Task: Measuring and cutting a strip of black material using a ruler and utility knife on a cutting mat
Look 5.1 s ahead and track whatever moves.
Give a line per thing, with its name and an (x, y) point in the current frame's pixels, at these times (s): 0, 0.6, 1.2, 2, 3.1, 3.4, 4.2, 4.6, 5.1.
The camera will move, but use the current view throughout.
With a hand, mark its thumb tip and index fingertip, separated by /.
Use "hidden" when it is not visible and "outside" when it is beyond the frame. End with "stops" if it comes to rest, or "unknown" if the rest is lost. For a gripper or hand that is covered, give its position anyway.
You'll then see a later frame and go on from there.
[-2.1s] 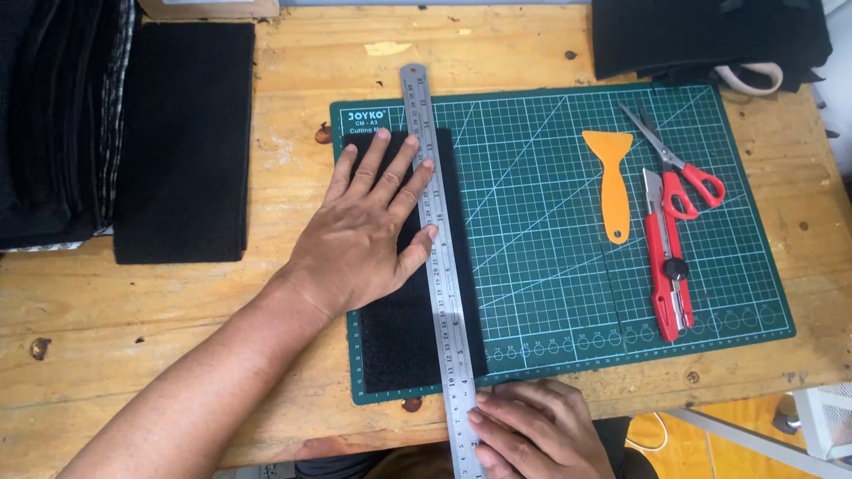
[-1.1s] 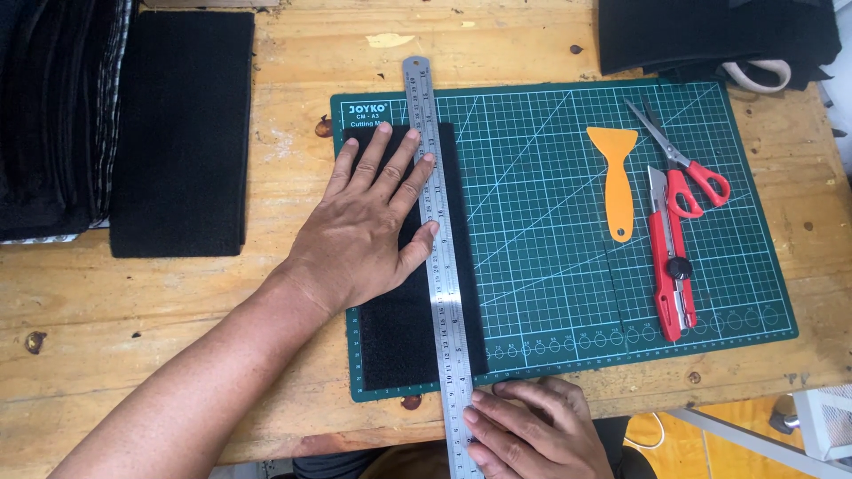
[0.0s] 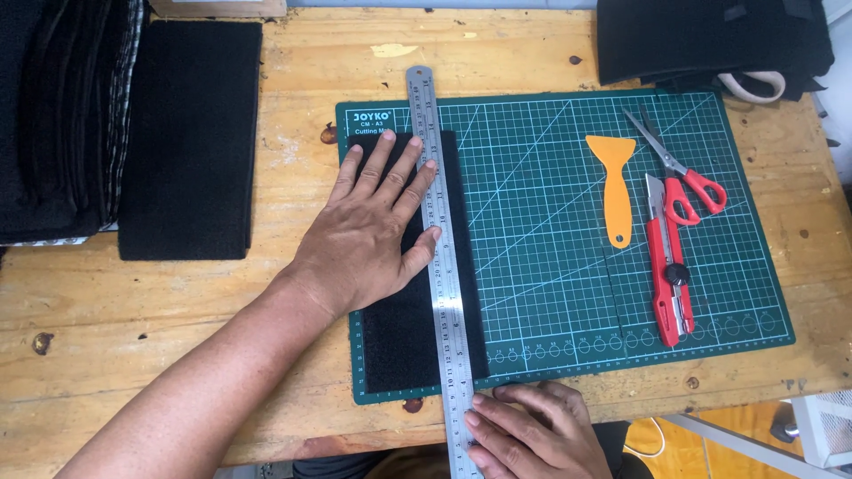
left hand: (438, 235)/(434, 162) (440, 234)/(433, 162) (438, 234)/(434, 162) (438, 234)/(431, 163) (439, 231)/(433, 162) (439, 232)/(434, 162) (444, 235)/(437, 161) (445, 235)/(438, 168) (448, 276)/(439, 170)
right hand: (471, 449)/(469, 418) (469, 448)/(469, 419) (471, 445)/(469, 418) (451, 393)/(431, 357) (427, 397)/(388, 354) (462, 390)/(416, 344) (461, 396)/(428, 347) (458, 393)/(428, 346) (467, 390)/(428, 348)

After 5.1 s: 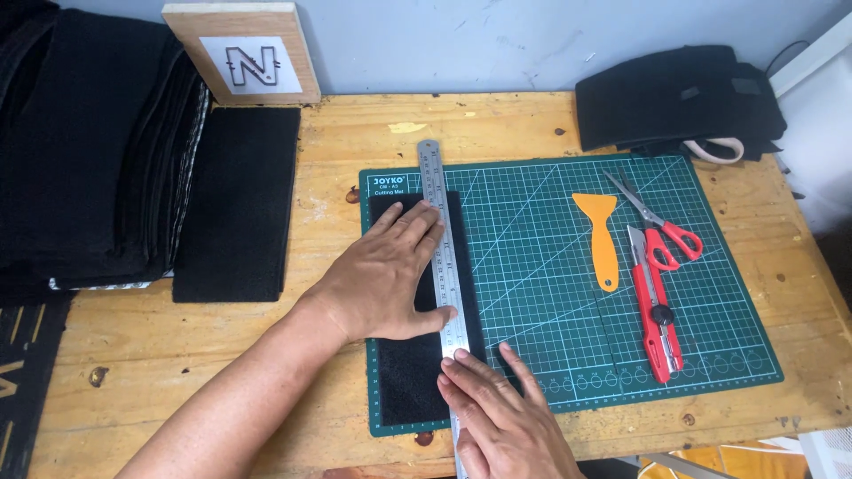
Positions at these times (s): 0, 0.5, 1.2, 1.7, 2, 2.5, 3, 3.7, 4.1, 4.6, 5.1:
right hand: (472, 424)/(436, 382) (473, 423)/(437, 380) (472, 418)/(438, 380) (736, 331)/(780, 304) (716, 331)/(727, 288) (714, 335)/(723, 293) (714, 332)/(724, 291) (711, 333)/(723, 294) (716, 326)/(727, 288) (715, 331)/(727, 293) (736, 336)/(752, 295)

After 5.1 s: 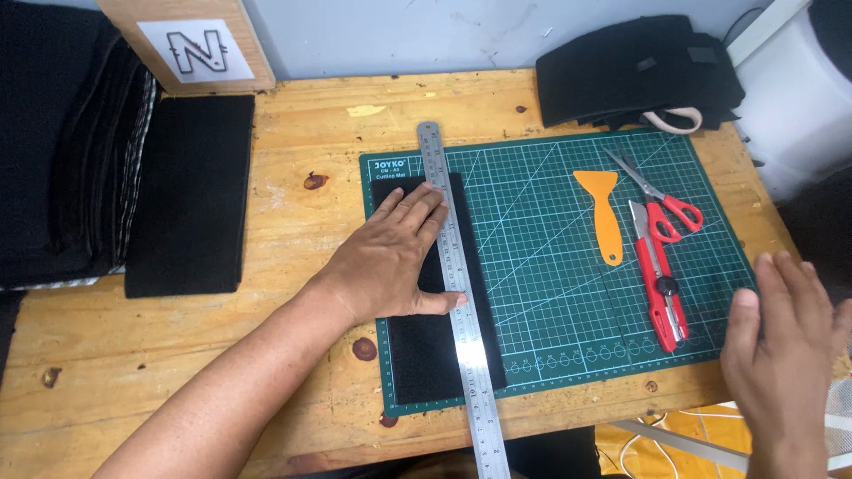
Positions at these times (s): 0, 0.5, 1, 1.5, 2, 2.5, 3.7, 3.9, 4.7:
right hand: (737, 302)/(752, 261) (486, 428)/(471, 387) (519, 404)/(516, 380) (487, 433)/(477, 393) (481, 430)/(468, 391) (479, 429)/(469, 392) (627, 316)/(653, 276) (654, 301)/(692, 268) (656, 311)/(687, 290)

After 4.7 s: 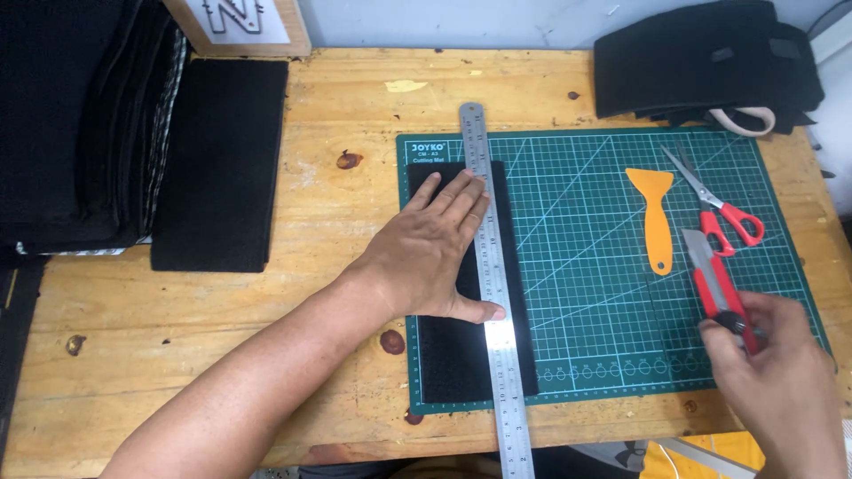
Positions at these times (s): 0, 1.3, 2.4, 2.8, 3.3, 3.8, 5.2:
red utility knife: (720, 298) (428, 436) (552, 245) (515, 218) (506, 208) (503, 206) (503, 220)
right hand: (705, 326)/(740, 306) (441, 458)/(468, 437) (544, 283)/(565, 209) (510, 249)/(521, 194) (502, 235)/(513, 186) (501, 228)/(508, 184) (497, 254)/(507, 200)

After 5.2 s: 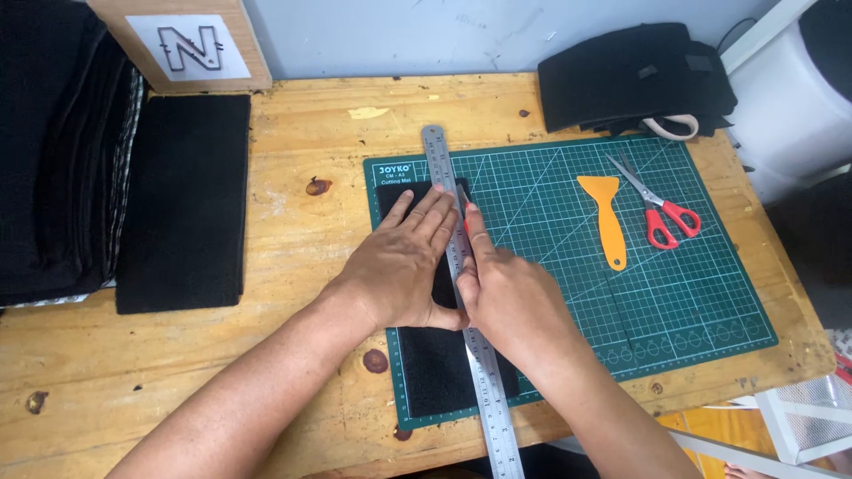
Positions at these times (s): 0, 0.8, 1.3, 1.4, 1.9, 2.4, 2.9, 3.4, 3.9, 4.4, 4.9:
red utility knife: (470, 233) (480, 267) (485, 290) (485, 295) (495, 326) (503, 363) (553, 384) (498, 421) (497, 418) (505, 419) (515, 416)
left hand: (471, 331)/(451, 214) (473, 324)/(457, 207) (477, 326)/(458, 208) (476, 326)/(457, 208) (478, 324)/(458, 207) (477, 324)/(458, 208) (475, 324)/(458, 207) (474, 326)/(461, 220) (474, 327)/(460, 231) (481, 358)/(466, 253) (480, 381)/(466, 244)
right hand: (467, 265)/(472, 214) (476, 305)/(481, 240) (482, 335)/(487, 266) (483, 342)/(487, 272) (493, 381)/(496, 304) (501, 429)/(509, 342) (533, 437)/(561, 357) (501, 462)/(531, 396) (502, 459)/(531, 395) (506, 462)/(541, 388) (516, 458)/(549, 378)

